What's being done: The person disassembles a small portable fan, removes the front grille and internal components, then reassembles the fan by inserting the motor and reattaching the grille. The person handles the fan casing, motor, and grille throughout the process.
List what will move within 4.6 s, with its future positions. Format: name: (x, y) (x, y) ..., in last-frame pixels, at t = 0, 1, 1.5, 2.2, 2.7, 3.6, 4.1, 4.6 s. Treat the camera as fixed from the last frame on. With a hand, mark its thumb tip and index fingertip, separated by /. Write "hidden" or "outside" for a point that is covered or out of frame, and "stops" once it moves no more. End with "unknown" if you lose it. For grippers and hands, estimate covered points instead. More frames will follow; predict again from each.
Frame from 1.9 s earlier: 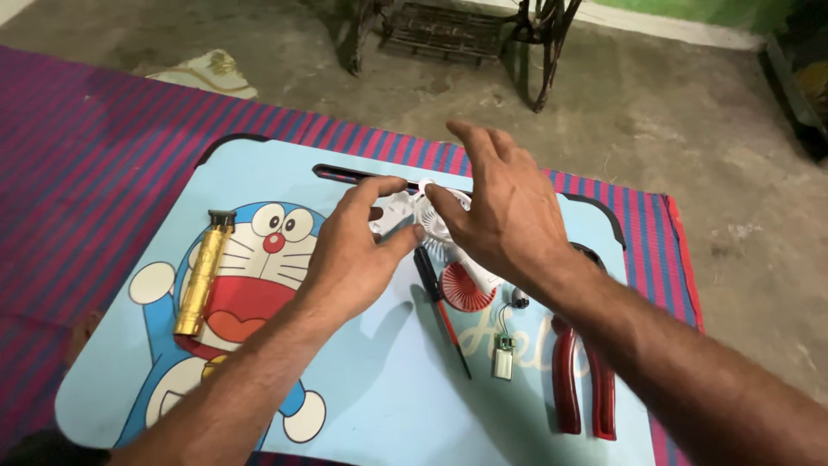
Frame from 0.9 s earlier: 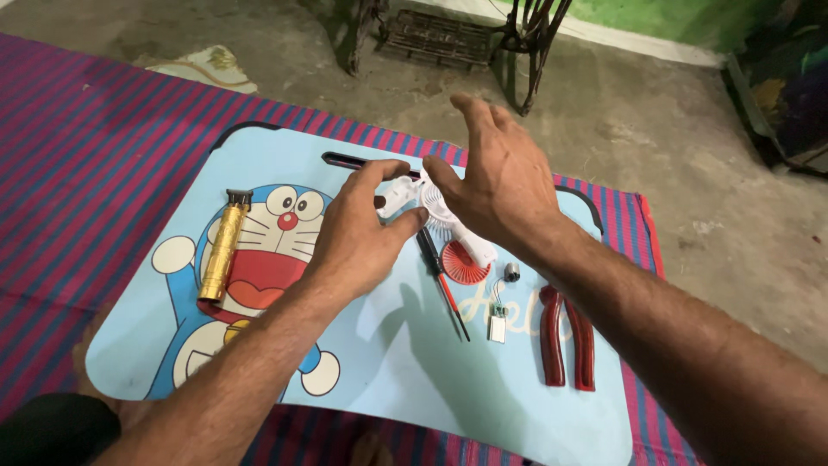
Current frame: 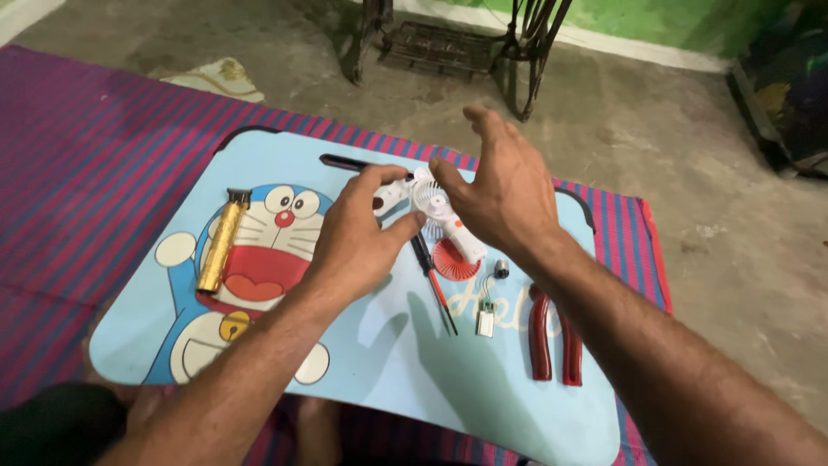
right hand: (437, 163)/(473, 109) (446, 161)/(489, 108) (449, 159)/(495, 108) (453, 164)/(497, 115) (451, 165)/(498, 118) (451, 161)/(497, 113) (444, 164)/(486, 119) (444, 183)/(481, 140)

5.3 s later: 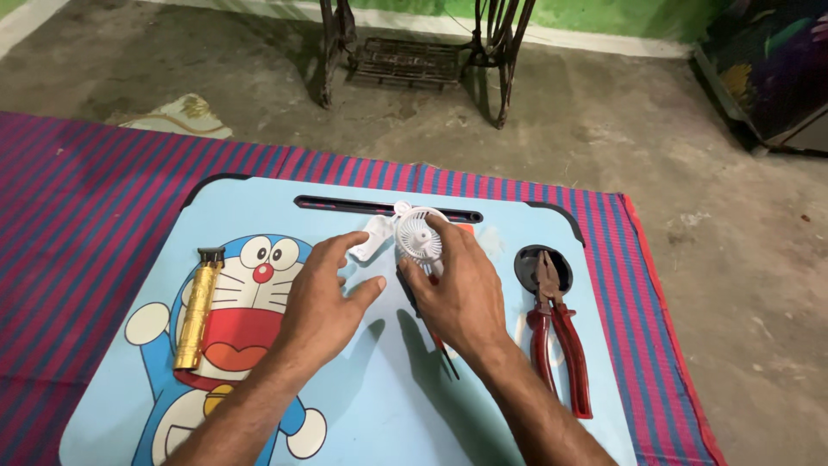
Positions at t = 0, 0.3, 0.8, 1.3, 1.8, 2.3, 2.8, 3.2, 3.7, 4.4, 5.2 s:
left hand: (382, 282)/(363, 235) (380, 291)/(362, 241) (382, 291)/(364, 248) (382, 298)/(364, 253) stops
right hand: (403, 262)/(429, 216) (406, 272)/(427, 232) (404, 282)/(423, 239) (402, 282)/(420, 237) (404, 281)/(422, 237) (405, 279)/(421, 236) (401, 272)/(419, 231) (404, 273)/(423, 233) (420, 271)/(445, 233) (430, 280)/(455, 244) (432, 280)/(453, 246)

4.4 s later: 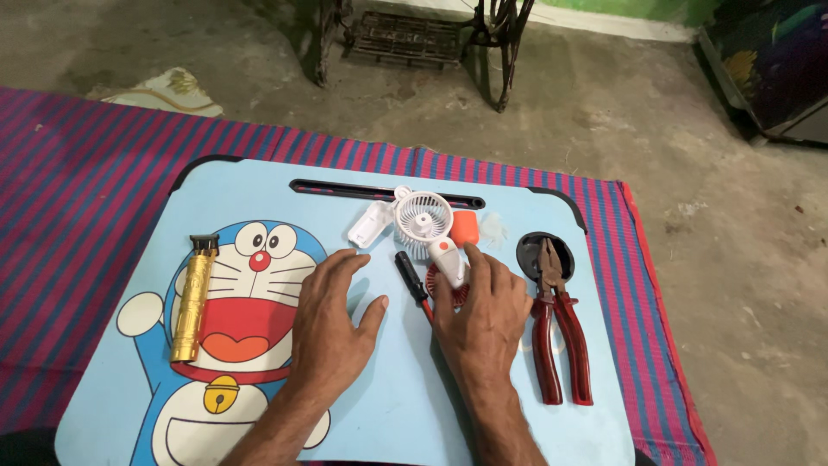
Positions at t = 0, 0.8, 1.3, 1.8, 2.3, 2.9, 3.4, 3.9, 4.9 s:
white mini fan casing: (431, 232) (431, 232) (431, 232) (431, 232) (431, 232) (430, 229) (431, 223) (409, 233) (377, 245)
left hand: (383, 304)/(363, 258) (384, 303)/(364, 259) (383, 303)/(363, 258) (384, 302)/(364, 258) (384, 302)/(364, 258) (385, 302)/(365, 257) (381, 296)/(361, 252) (377, 280)/(355, 246) (357, 262)/(351, 239)
right hand: (439, 284)/(469, 247) (440, 284)/(466, 249) (440, 284)/(466, 247) (439, 284)/(465, 246) (439, 282)/(465, 246) (437, 280)/(461, 248) (440, 272)/(468, 250) (419, 286)/(448, 261) (394, 306)/(421, 275)

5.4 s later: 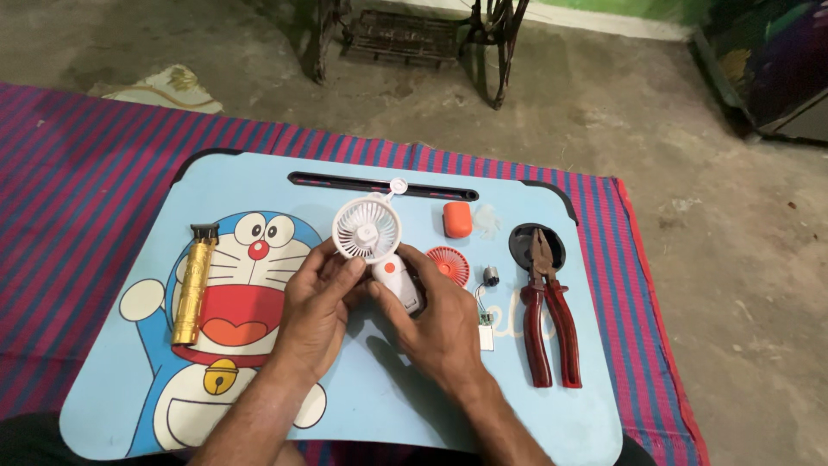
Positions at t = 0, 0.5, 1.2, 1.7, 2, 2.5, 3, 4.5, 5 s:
white mini fan casing: (376, 246) (379, 254) (381, 255) (378, 254) (378, 253) (368, 252) (356, 259) (362, 253) (363, 253)
left hand: (355, 261)/(353, 235) (357, 266)/(356, 236) (357, 265)/(359, 233) (355, 263)/(358, 233) (354, 263)/(357, 230) (358, 267)/(361, 236) (361, 271)/(350, 229) (356, 274)/(370, 247) (356, 274)/(370, 246)
right hand: (374, 289)/(402, 245) (391, 281)/(404, 259) (392, 286)/(406, 260) (384, 301)/(404, 260) (390, 292)/(405, 261) (389, 289)/(407, 262) (385, 294)/(393, 272) (380, 301)/(387, 274) (380, 302)/(387, 275)

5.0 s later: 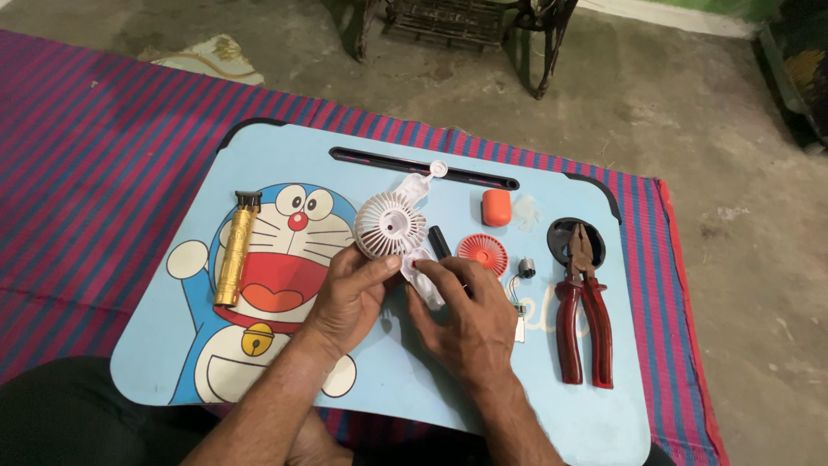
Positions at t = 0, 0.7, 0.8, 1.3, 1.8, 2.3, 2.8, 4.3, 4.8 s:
left hand: (391, 259)/(405, 233) (385, 261)/(402, 233) (385, 262)/(401, 230) (386, 263)/(400, 231) (383, 264)/(400, 228) (383, 268)/(395, 220) (387, 268)/(391, 215) (396, 268)/(397, 217) (397, 270)/(398, 219)
right hand: (412, 291)/(422, 264) (435, 267)/(441, 250) (439, 262)/(444, 246) (446, 256)/(452, 245) (437, 265)/(445, 255) (439, 267)/(450, 254) (491, 275)/(513, 242) (527, 289)/(554, 262) (519, 278)/(540, 263)

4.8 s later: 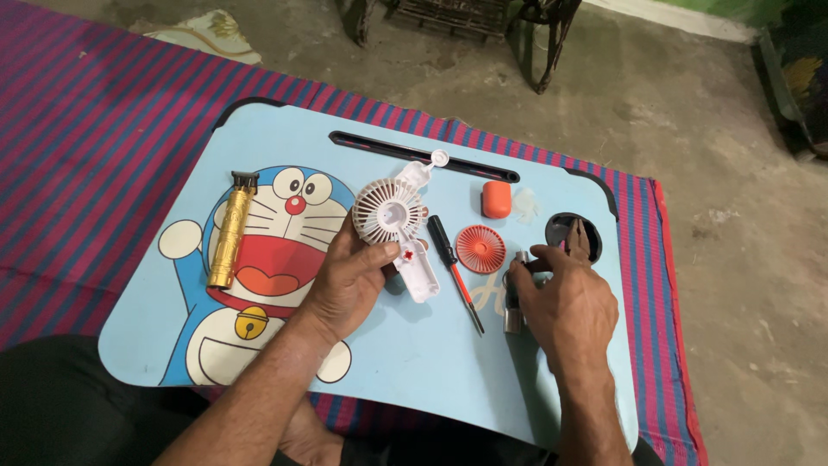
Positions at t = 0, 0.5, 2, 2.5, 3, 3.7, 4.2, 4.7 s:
small motor with wired battery: (521, 259) (520, 257) (546, 228) (524, 225) (507, 228) (472, 232) (433, 231) (415, 229)
right hand: (513, 266)/(536, 252) (515, 262)/(533, 250) (548, 243)/(565, 218) (526, 239)/(545, 216) (512, 245)/(525, 219) (476, 253)/(493, 223) (438, 252)/(451, 227) (420, 246)/(434, 223)

